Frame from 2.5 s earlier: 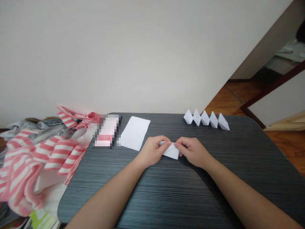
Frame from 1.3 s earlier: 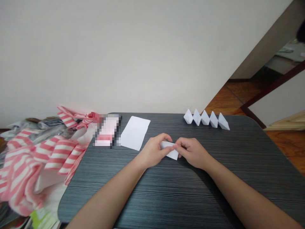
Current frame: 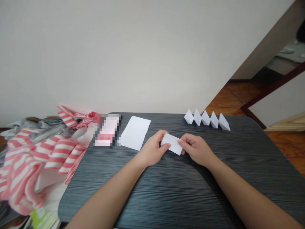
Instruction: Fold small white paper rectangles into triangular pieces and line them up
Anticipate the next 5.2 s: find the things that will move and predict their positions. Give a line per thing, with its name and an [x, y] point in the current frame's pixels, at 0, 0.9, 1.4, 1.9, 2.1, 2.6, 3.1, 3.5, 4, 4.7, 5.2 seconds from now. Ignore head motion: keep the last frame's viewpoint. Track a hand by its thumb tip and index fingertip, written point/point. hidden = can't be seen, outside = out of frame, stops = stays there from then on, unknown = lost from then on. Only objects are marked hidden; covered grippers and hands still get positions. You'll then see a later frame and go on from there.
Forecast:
left hand: [170, 145]/[170, 138] [168, 140]/[168, 132] [173, 143]/[173, 147] [171, 142]/[173, 150] [170, 141]/[173, 149] [170, 141]/[173, 146] stops
right hand: [179, 141]/[181, 148] [180, 145]/[172, 141] [180, 141]/[182, 149] [179, 143]/[173, 140] [180, 144]/[172, 139] [182, 145]/[171, 143] [183, 140]/[175, 138] [179, 142]/[177, 150] stops

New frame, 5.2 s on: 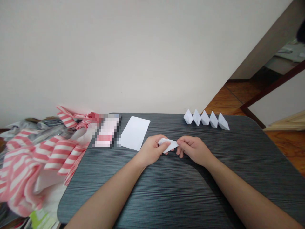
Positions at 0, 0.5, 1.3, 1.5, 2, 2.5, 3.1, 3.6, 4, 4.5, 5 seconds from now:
left hand: [171, 142]/[172, 147] [171, 142]/[172, 147] [169, 142]/[171, 146] [170, 143]/[171, 148] [170, 144]/[172, 150] [170, 145]/[171, 150] [173, 145]/[172, 148] [171, 144]/[172, 150] [169, 141]/[169, 148] [167, 140]/[167, 145] [166, 137]/[166, 142]

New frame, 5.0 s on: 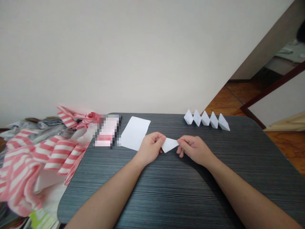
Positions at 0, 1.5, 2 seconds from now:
left hand: [166, 137]/[166, 142] [178, 154]/[179, 144] [177, 150]/[178, 140]
right hand: [178, 141]/[179, 151] [181, 138]/[181, 147] [177, 144]/[175, 140]

